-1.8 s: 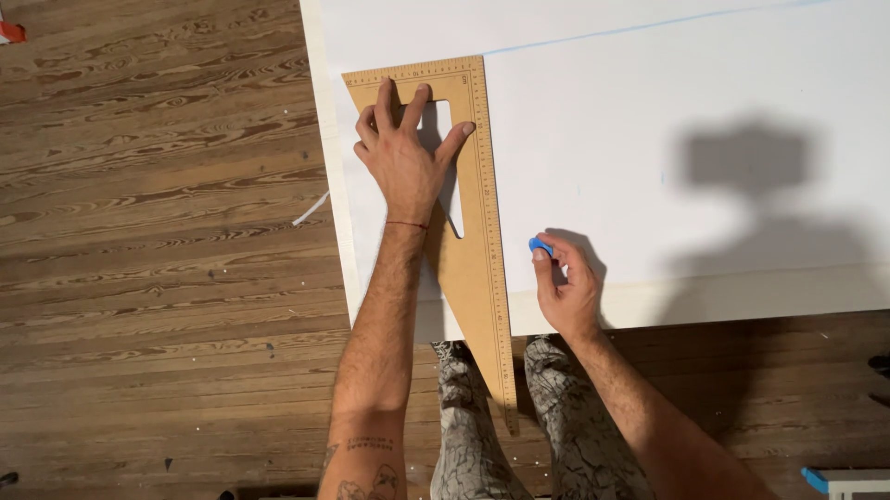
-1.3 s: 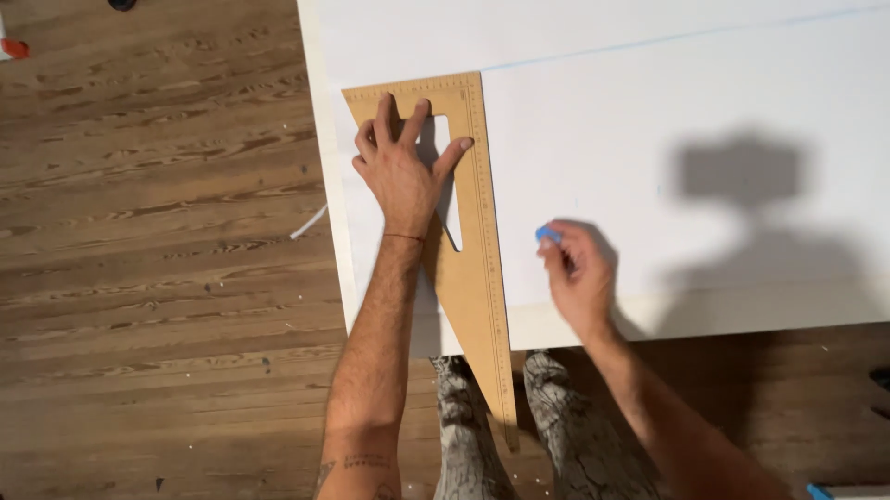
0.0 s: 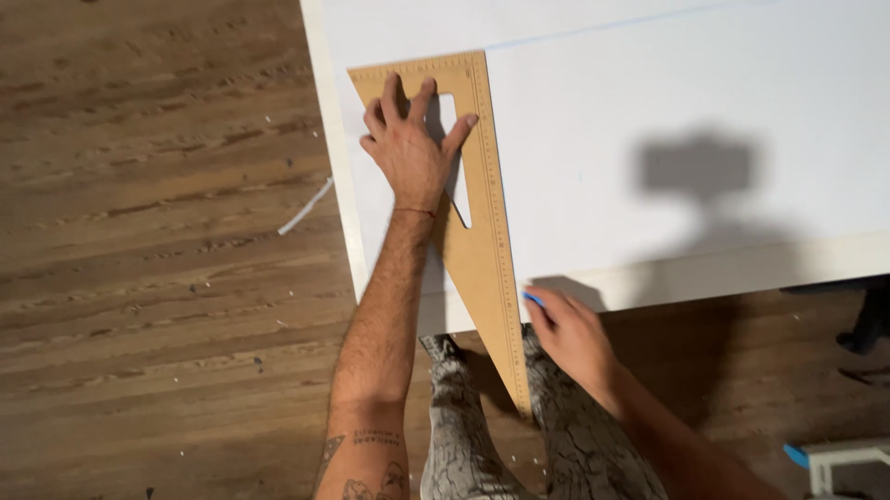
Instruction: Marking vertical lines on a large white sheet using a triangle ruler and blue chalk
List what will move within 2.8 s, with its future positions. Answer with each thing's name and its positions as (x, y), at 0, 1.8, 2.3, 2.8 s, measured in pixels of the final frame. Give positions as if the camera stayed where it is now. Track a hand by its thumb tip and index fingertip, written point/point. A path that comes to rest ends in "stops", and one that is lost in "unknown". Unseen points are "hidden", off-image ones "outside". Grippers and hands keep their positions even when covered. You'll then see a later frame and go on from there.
wooden triangle ruler: (478, 235) (480, 291) (472, 288) (473, 278)
blue tailor's chalk: (534, 299) hidden hidden (613, 223)
left hand: (477, 117)/(431, 83) (451, 342)/(386, 301) (446, 338)/(382, 296) (447, 328)/(378, 288)

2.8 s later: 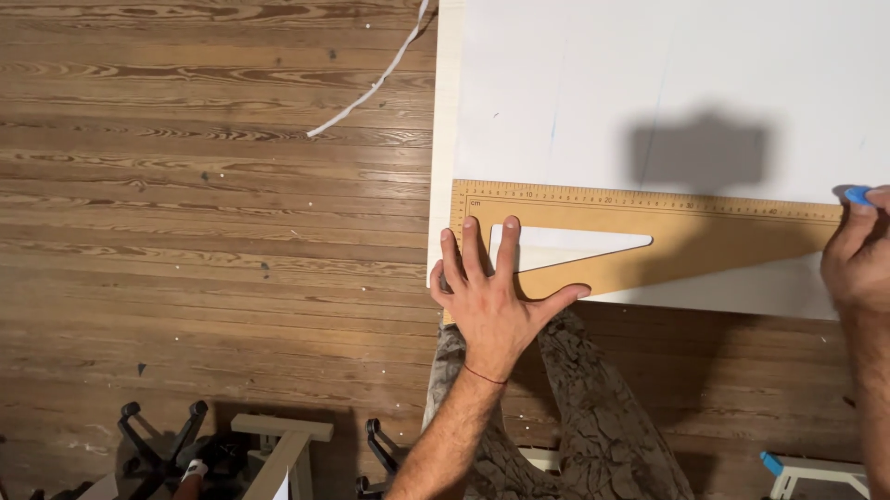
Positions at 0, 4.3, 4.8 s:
wooden triangle ruler: (662, 233) outside outside
left hand: (589, 292)/(508, 217) (834, 341)/(785, 262) (832, 333)/(783, 254)

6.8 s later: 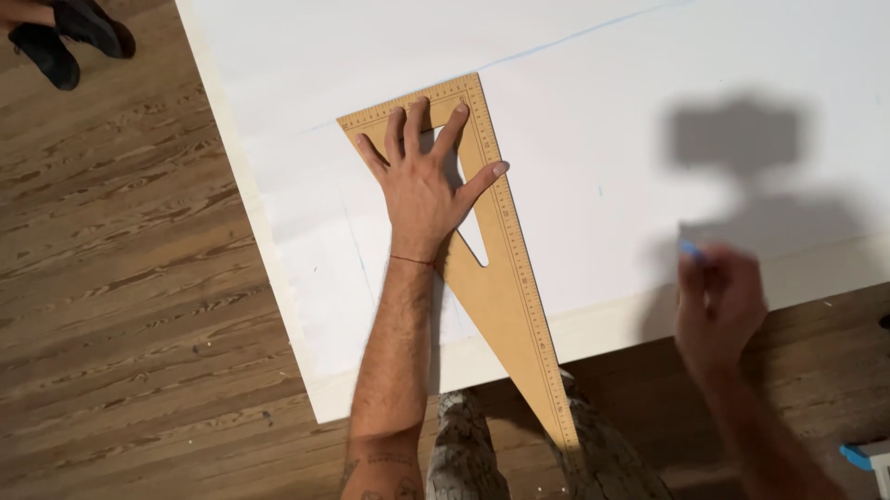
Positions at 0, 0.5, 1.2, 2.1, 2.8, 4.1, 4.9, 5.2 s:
wooden triangle ruler: (496, 271) (496, 270) (490, 269) (489, 276) (564, 282) (631, 234) (651, 231) (646, 232)
blue tailor's chalk: (691, 251) (524, 92) (483, 70) (591, 346) (664, 423) (710, 391) (801, 123) (644, 26)
left hand: (504, 167)/(464, 111) (494, 155)/(465, 110) (487, 151)/(457, 104) (489, 163)/(458, 116) (577, 171)/(532, 121) (663, 115)/(628, 67) (664, 114)/(630, 65) (656, 116)/(623, 66)
right hand: (684, 258)/(690, 268) (525, 93)/(526, 76) (480, 76)/(479, 62) (593, 369)/(589, 338) (670, 432)/(664, 422) (723, 395)/(701, 382) (802, 127)/(799, 129) (645, 28)/(642, 22)

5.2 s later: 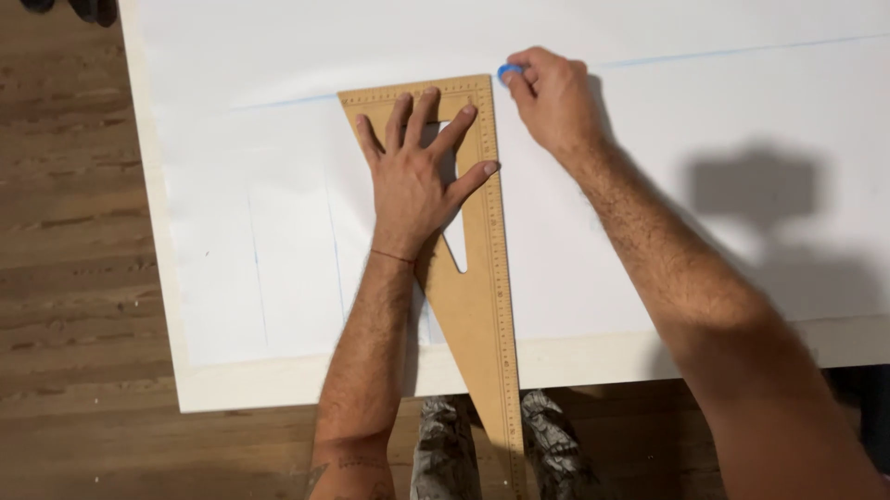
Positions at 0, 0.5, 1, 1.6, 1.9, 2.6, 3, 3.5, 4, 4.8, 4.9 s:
blue tailor's chalk: (509, 72) (502, 74) (505, 89) (522, 359) (579, 384) (588, 180) (568, 217) (518, 249) (534, 240) (557, 220) (561, 215)
right hand: (508, 75)/(511, 68) (495, 75)/(502, 69) (497, 93)/(527, 119) (522, 367)/(518, 349) (585, 391)/(588, 379) (597, 189)/(599, 178) (576, 218)/(575, 206) (532, 246)/(529, 236) (546, 247)/(544, 233) (566, 227)/(567, 215) (572, 225)/(573, 213)

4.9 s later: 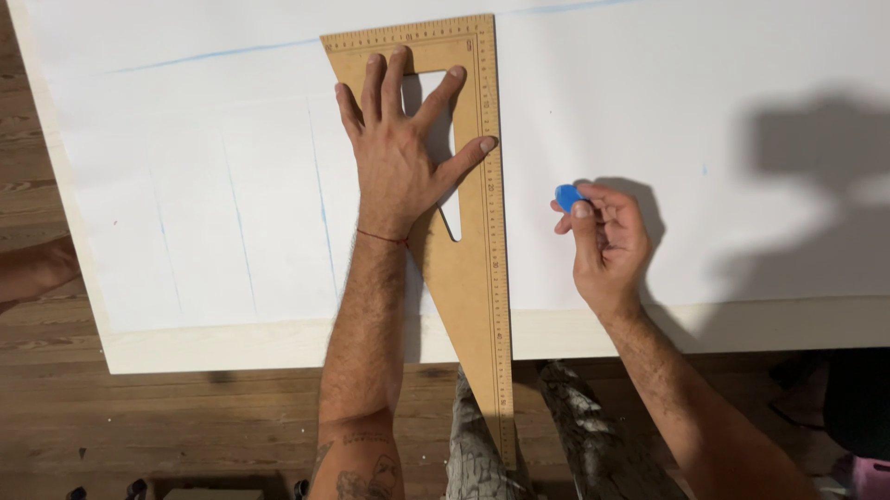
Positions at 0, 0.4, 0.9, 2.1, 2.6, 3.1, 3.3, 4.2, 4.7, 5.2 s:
blue tailor's chalk: (567, 197) (578, 194) (550, 124) (501, 10) (497, 37) (508, 317) (527, 337) (619, 227) (607, 218) (545, 43)
left hand: (493, 141)/(459, 73) (488, 143)/(455, 74) (487, 143)/(452, 71) (484, 138)/(451, 65) (483, 139)/(447, 67) (482, 140)/(445, 70) (481, 139)/(444, 69) (507, 137)/(462, 71) (497, 129)/(454, 58) (498, 126)/(455, 55)
right hand: (578, 210)/(581, 195) (590, 203)/(593, 190) (556, 134)/(563, 108) (498, 11)/(527, 41) (494, 41)/(506, 53) (507, 328)/(505, 303) (531, 359)/(528, 327) (623, 234)/(629, 220) (608, 226)/(615, 208) (544, 47)/(547, 32)

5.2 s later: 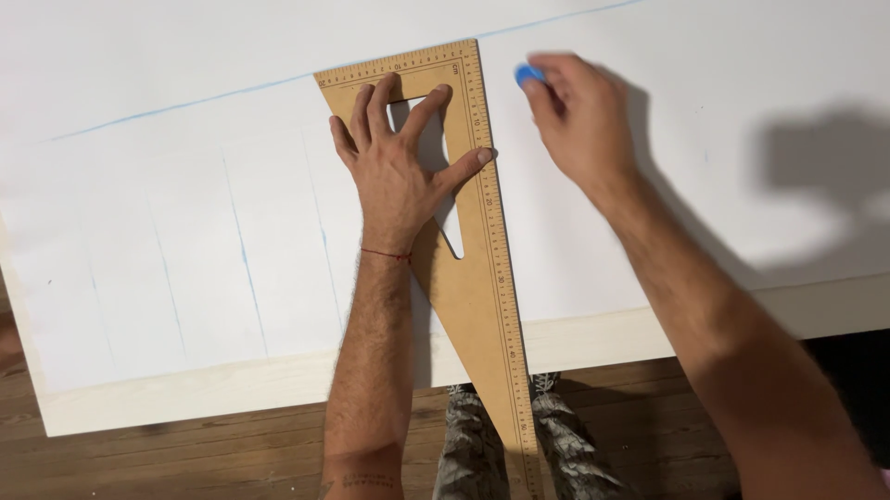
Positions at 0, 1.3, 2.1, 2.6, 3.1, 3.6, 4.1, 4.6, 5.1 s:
wooden triangle ruler: (469, 265) (466, 262) (464, 262) (374, 146) (413, 121) (403, 195) (397, 239) (416, 250) (425, 253)
blue tailor's chalk: (528, 76) (507, 193) (766, 210) (734, 192) (698, 172) (658, 149) (634, 238) (589, 302) (598, 305)
left hand: (492, 155)/(445, 94) (488, 151)/(443, 93) (445, 135)/(385, 85) (352, 197)/(346, 220) (454, 258)/(442, 278) (459, 370)/(437, 368) (393, 314)/(343, 284) (449, 248)/(440, 191) (444, 227)/(458, 175)
right hand: (528, 80)/(529, 66) (501, 201)/(501, 189) (755, 221)/(776, 198) unknown

